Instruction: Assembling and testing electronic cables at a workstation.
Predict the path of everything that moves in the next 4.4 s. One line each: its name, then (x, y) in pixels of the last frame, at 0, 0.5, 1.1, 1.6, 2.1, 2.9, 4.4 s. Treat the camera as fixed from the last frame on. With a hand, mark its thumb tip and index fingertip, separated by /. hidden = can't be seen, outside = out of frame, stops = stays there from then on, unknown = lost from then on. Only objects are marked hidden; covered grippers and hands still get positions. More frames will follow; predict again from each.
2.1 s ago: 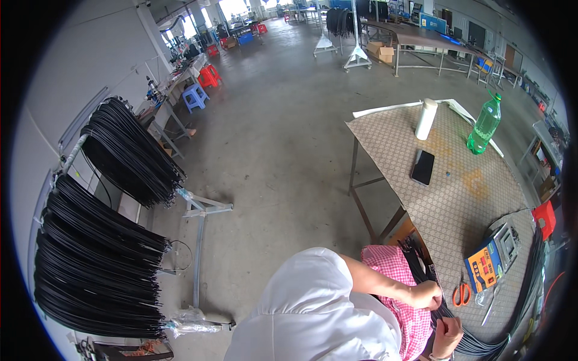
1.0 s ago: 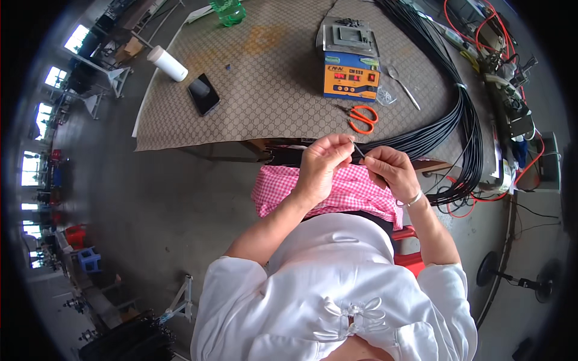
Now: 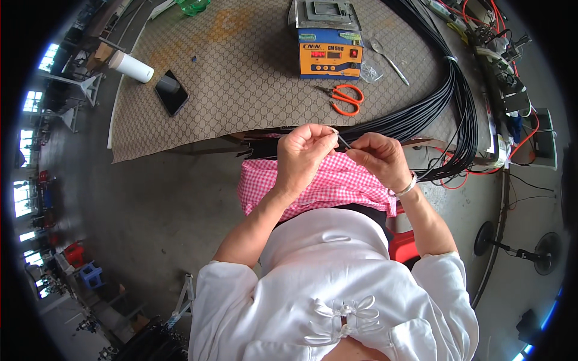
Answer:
left hand: (333, 135)/(335, 133) (334, 130)/(339, 126) (338, 131)/(340, 128) (336, 127)/(339, 123) (324, 116)/(337, 123) (327, 119)/(333, 123) (324, 122)/(337, 126)

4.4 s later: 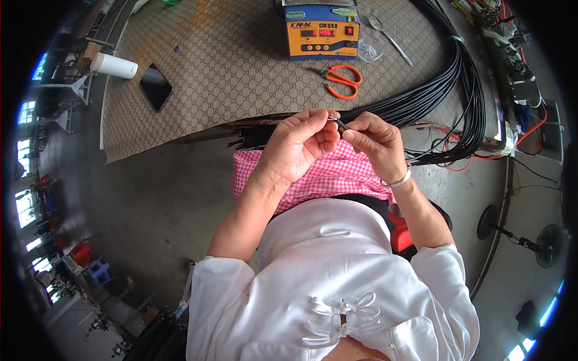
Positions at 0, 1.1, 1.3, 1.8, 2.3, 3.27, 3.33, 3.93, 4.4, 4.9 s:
black cable with stripped end: (342, 125) (344, 125) (345, 123) (347, 122) (341, 123) (389, 56) (387, 55) (384, 57) (389, 44) outside
left hand: (317, 110)/(332, 114) (313, 105)/(333, 115) (318, 106)/(334, 115) (324, 111)/(335, 115) (323, 110)/(331, 112) (316, 115)/(323, 117) (314, 117)/(320, 118) (314, 120)/(319, 121) (308, 121)/(314, 121) (304, 118)/(310, 118)
right hand: (347, 135)/(349, 134) (348, 133)/(348, 132) (353, 130)/(347, 133) (358, 127)/(347, 133) (353, 129)/(344, 134) (398, 57)/(399, 58) (396, 57)/(396, 57) (394, 53)/(393, 56) (398, 39)/(398, 40) outside

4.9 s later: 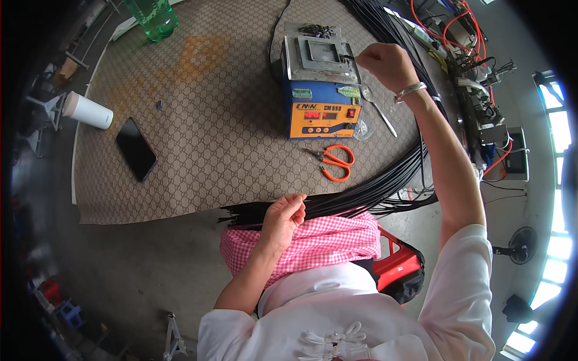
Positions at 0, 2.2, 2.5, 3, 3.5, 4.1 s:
black cable with stripped end: (351, 58) (336, 54) (338, 52) (333, 54) (341, 50) (335, 53)
right hand: (360, 58)/(363, 58) (345, 46)/(346, 49) (345, 46)/(348, 46) (345, 44)/(345, 44) (346, 44)/(351, 46) (344, 46)/(352, 50)

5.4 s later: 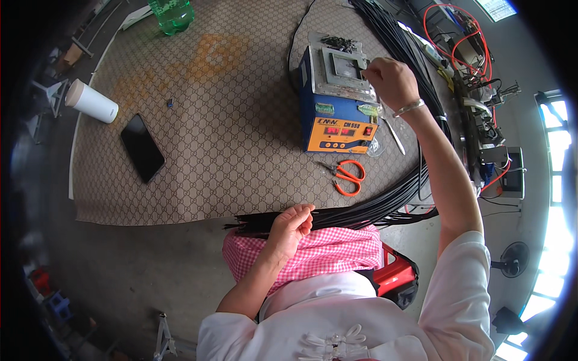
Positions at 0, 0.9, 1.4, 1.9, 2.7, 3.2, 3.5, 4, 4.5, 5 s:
black cable with stripped end: (361, 71) (403, 195) (396, 206) (381, 195) (370, 185) (372, 182) (369, 183) (368, 181) (375, 159) (366, 76)
left hand: (306, 210)/(313, 210) (392, 190)/(400, 193) (388, 192)/(391, 198) (364, 182)/(374, 191) (353, 176)/(363, 179) (350, 174)/(362, 176) (349, 174)/(362, 179) (348, 169)/(360, 179) (340, 169)/(351, 175) (311, 181)/(317, 182)
right hand: (367, 70)/(372, 71) (411, 197)/(400, 197) (403, 203)/(391, 206) (389, 196)/(379, 193) (381, 185)/(373, 186) (384, 182)/(375, 179) (382, 184)/(374, 178) (381, 185)/(373, 180) (391, 162)/(381, 157) (372, 72)/(374, 73)

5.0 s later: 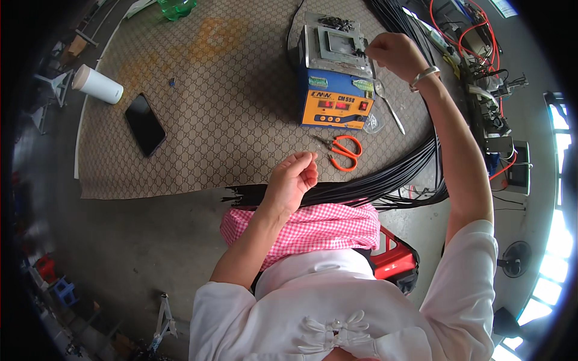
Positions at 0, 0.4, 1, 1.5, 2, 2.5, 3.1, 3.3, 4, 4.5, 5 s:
black cable with stripped end: (362, 53) (349, 49) (359, 51) (388, 141) (377, 148) (369, 146) (366, 71) (361, 52) (351, 52) (389, 83) (397, 140)
left hand: (306, 155)/(313, 156) (294, 159)/(301, 160) (297, 160)/(304, 160) (323, 137)/(332, 138) (351, 135)/(366, 145) (344, 133)/(356, 140) (317, 140)/(327, 139) (305, 144)/(314, 143) (299, 144)/(307, 144) (299, 145)/(308, 145) (349, 152)/(354, 144)
right hand: (368, 49)/(371, 50) (351, 41)/(357, 40) (362, 45)/(360, 47) (384, 117)/(378, 107) (386, 152)/(378, 145) (381, 150)/(371, 141) (377, 74)/(372, 71) (367, 52)/(365, 52) (359, 48)/(357, 48) (366, 55)/(360, 53) (402, 117)/(397, 112)

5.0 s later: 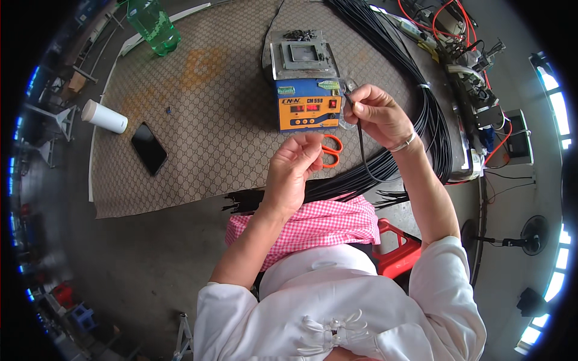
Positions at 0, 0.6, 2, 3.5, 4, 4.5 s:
black cable with stripped end: (359, 125) (384, 161) hidden hidden hidden hidden
black cable with stripped end: hidden hidden (379, 208) (338, 214) (347, 211) (346, 211)
left hand: (316, 144)/(320, 137) (379, 163)/(384, 148) (315, 223)/(314, 217) (328, 210)/(332, 204) (337, 204)/(340, 201) (335, 205)/(341, 201)
right hand: (359, 103)/(353, 100) (392, 158)/(380, 154) (438, 182)/(434, 189) (346, 214)/(341, 219) (356, 211)/(351, 219) (354, 212)/(350, 217)

